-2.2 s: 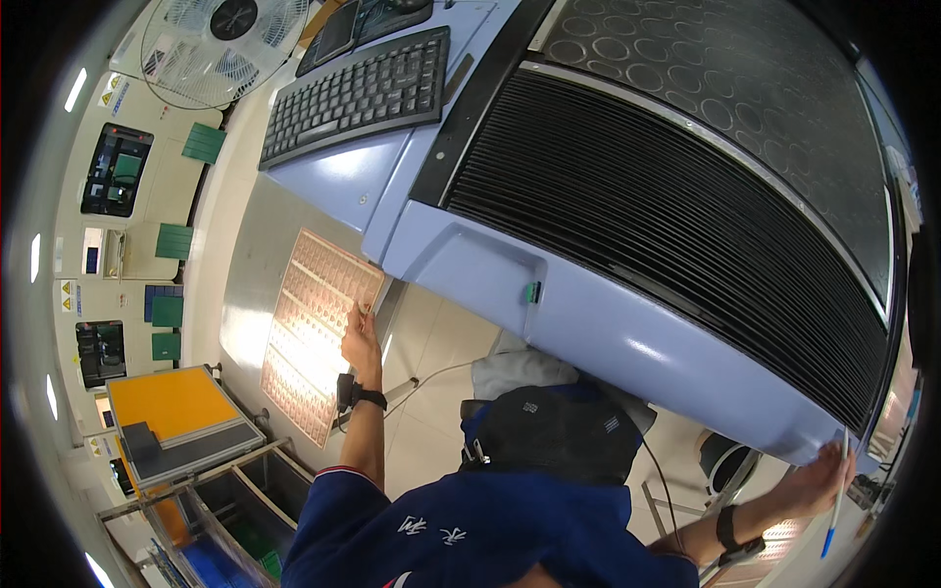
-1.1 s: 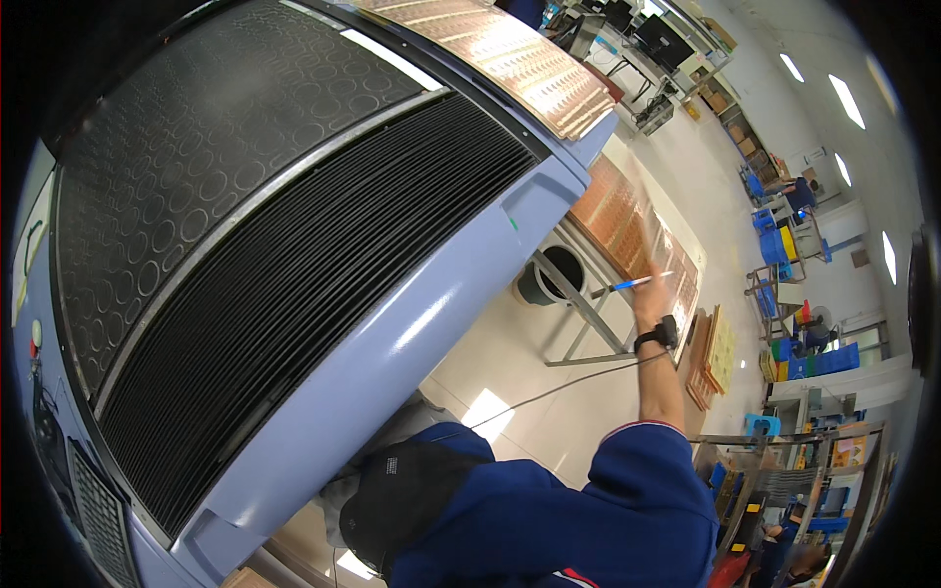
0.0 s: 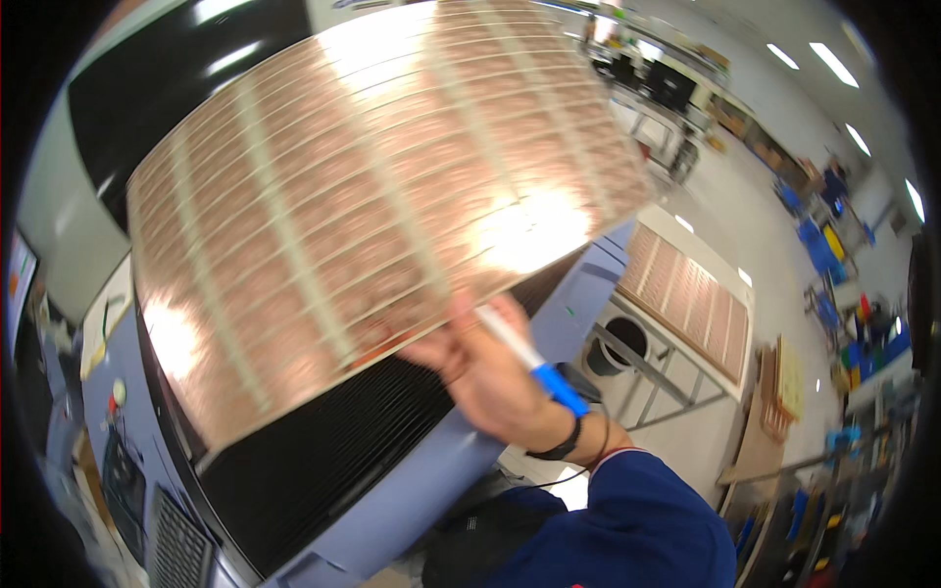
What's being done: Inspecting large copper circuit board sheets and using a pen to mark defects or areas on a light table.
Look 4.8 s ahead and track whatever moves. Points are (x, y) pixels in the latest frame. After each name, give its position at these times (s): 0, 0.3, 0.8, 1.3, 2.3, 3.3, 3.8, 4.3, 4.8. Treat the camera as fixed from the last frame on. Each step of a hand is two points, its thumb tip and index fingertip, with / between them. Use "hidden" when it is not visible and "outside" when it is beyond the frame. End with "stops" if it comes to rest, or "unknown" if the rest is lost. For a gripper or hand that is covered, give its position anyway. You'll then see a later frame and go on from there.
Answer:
large copper circuit board sheet: (375, 191) (354, 201) (292, 191) (263, 315) (269, 305) (258, 307) (258, 310) (258, 310) hidden
white pen with blue cap: (529, 357) (457, 429) (398, 343) (317, 384) (318, 379) (317, 403) (331, 395) (336, 430) (335, 440)
left hand: outside outside outside outside outside outside (143, 497)/(128, 484) (281, 448)/(271, 432) (289, 454)/(280, 446)
right hand: (465, 292)/(437, 285) (384, 365)/(352, 363) (324, 299)/(314, 313) (295, 369)/(301, 344) (299, 393)/(304, 355) (304, 422)/(295, 373) (317, 410)/(298, 370) (315, 432)/(290, 421) (326, 447)/(289, 436)

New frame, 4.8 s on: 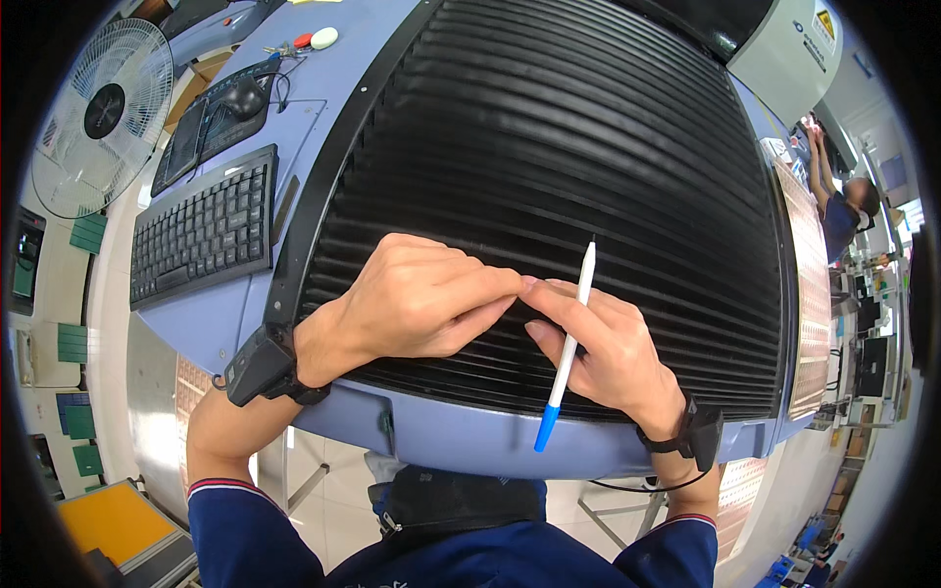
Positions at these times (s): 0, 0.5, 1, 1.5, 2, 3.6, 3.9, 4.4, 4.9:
white pen with blue cap: (568, 345) (566, 348) (586, 329) (608, 324) (601, 324) (530, 348) (531, 336) stops
left hand: (499, 298)/(510, 287) (501, 290)/(511, 281) (521, 292)/(511, 284) (542, 297)/(529, 285) (533, 285)/(518, 279) (477, 288)/(483, 286) (481, 277)/(488, 271) (486, 288)/(489, 280) (483, 275)/(489, 269)
right hand: (538, 331)/(532, 289) (536, 332)/(528, 290) (555, 294)/(553, 271) (574, 284)/(574, 273) (570, 283)/(566, 259) (511, 326)/(509, 291) (519, 319)/(509, 285) stops

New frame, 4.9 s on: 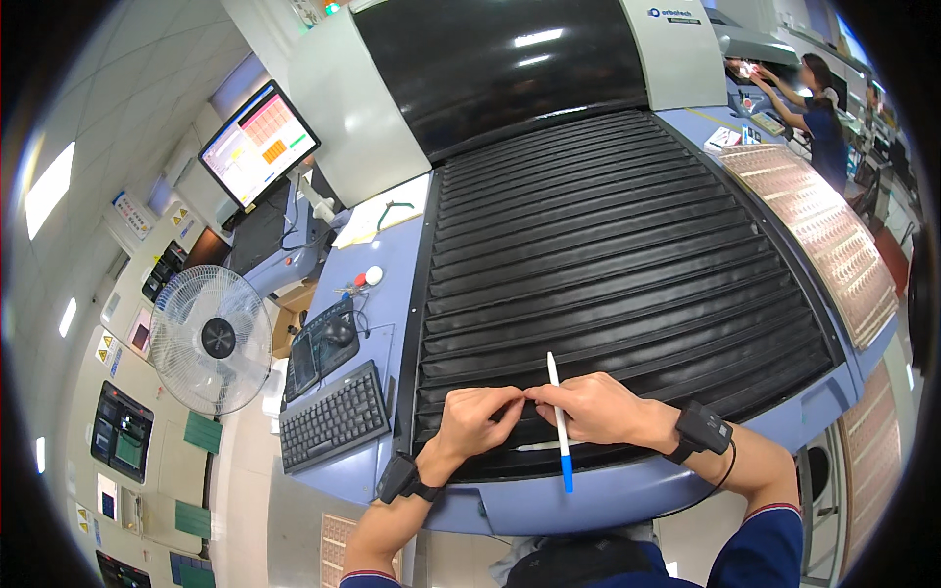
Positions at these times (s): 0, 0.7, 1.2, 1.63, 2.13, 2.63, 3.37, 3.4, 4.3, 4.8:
large copper circuit board sheet: hidden hidden (524, 208) (535, 285) (546, 252) (626, 92) (539, 283) (541, 281) (555, 279) (560, 282)
white pen with blue cap: (560, 422) (582, 379) (638, 304) (641, 294) (633, 295) (738, 72) (656, 322) (656, 321) (643, 340) (642, 345)
left hand: (519, 399)/(519, 394) (479, 368)/(473, 369) (450, 348)/(440, 339) (480, 355)/(438, 323) (435, 331)/(398, 312) (451, 330)/(413, 307) (491, 370)/(474, 346) (489, 369)/(470, 343) (467, 371)/(448, 354) (458, 366)/(442, 364)
right hand: (549, 414)/(533, 394) (571, 365)/(556, 347) (620, 278)/(619, 265) (618, 287)/(619, 270) (609, 290)/(610, 266) (692, 74)/(680, 83) (636, 315)/(637, 293) (635, 314)/(637, 292) (627, 335)/(637, 316) (625, 339)/(636, 319)

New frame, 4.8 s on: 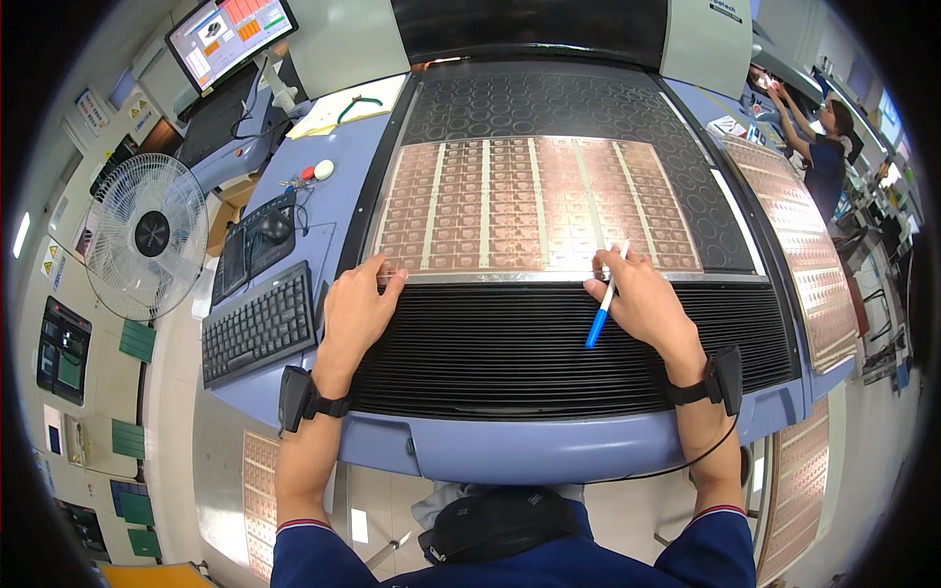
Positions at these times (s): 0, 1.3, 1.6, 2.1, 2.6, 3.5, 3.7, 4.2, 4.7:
large copper circuit board sheet: (535, 206) (549, 228) (539, 188) (554, 200) (533, 207) (547, 202) (546, 202) (531, 161) (531, 161)
white pen with blue cap: (607, 295) (671, 277) (683, 266) (597, 269) (575, 306) (557, 307) (561, 307) (496, 309) (490, 344)
left hand: (402, 278)/(384, 274) (436, 353)/(388, 268) (490, 381)/(474, 300) (381, 255)/(392, 236) (420, 294)/(397, 265) (248, 351)/(226, 342) (253, 355)/(240, 350) (470, 289)/(469, 272) (456, 313)/(458, 308)
right hand: (591, 284)/(606, 267) (662, 243)/(670, 231) (687, 219)/(695, 205) (584, 255)/(593, 238) (551, 303)/(560, 266) (538, 315)/(551, 274) (543, 316)/(553, 273) (483, 286)/(484, 270) (481, 325)/(483, 315)

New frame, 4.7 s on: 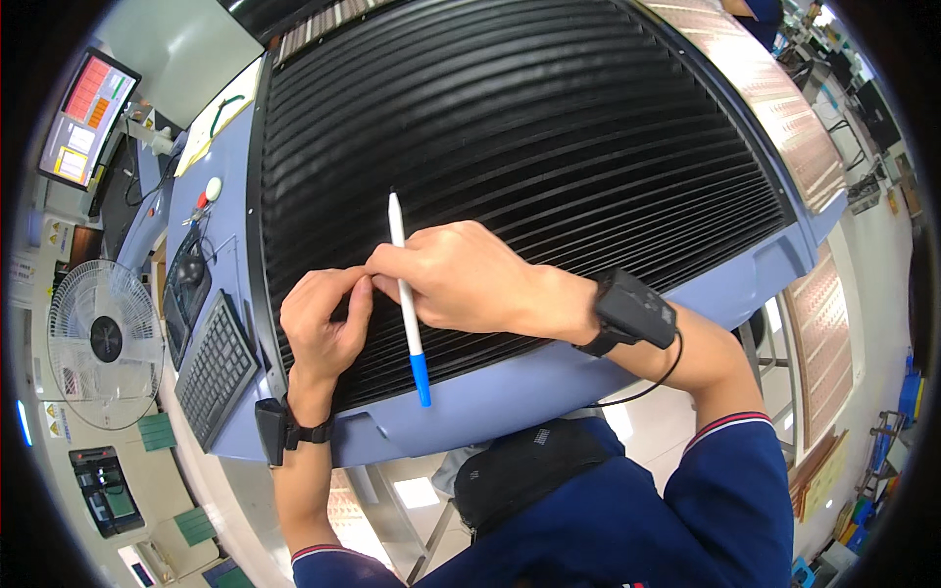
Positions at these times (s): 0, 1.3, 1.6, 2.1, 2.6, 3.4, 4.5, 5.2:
white pen with blue cap: (409, 300) (418, 313) (427, 314) (434, 313) (445, 309) (468, 270) (474, 254) (455, 278)
left hand: (365, 279)/(363, 273) (356, 281)/(349, 272) (372, 289)/(364, 285) (372, 285)/(363, 279) (377, 274)/(367, 272) (389, 268)/(375, 256) (389, 256)/(383, 243) (379, 263)/(369, 260)
right hand: (389, 283)/(387, 271) (393, 296)/(369, 274) (402, 299)/(383, 277) (407, 297)/(381, 273) (412, 284)/(386, 259) (415, 250)/(400, 228) (420, 239)/(408, 216) (414, 258)/(399, 239)

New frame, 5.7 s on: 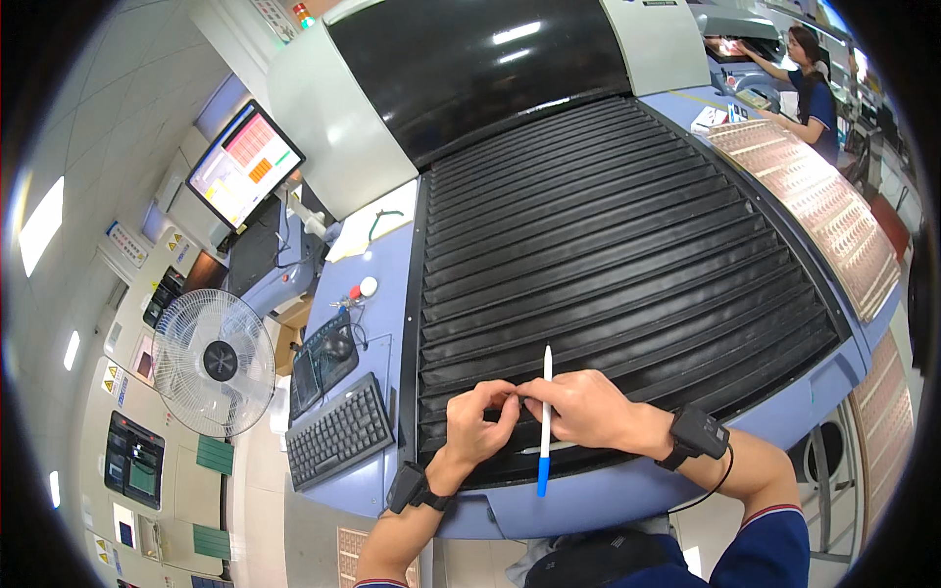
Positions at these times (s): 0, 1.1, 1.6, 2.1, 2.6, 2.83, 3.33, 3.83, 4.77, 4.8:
large copper circuit board sheet: hidden (520, 192) (552, 277) (493, 334) (480, 437) (480, 436) (482, 433) (468, 451) outside outside
white pen with blue cap: (545, 420) (559, 375) (587, 333) (563, 399) (721, 404) (700, 422) (704, 420) (731, 409) (752, 406) (750, 407)
left hand: (511, 394)/(508, 387) (455, 364)/(445, 366) (458, 359)/(432, 338) (442, 420)/(419, 376) (348, 506)/(353, 489) (347, 515)/(336, 488) (345, 515)/(332, 487) (321, 543)/(322, 516) outside outside
right hand: (536, 405)/(529, 395) (553, 356)/(541, 341) (584, 305)/(581, 289) (539, 399)/(542, 349) (665, 411)/(659, 403) (644, 435)/(645, 428) (648, 441)/(649, 440) (691, 416)/(691, 411) (711, 406)/(708, 401) (712, 406)/(709, 401)

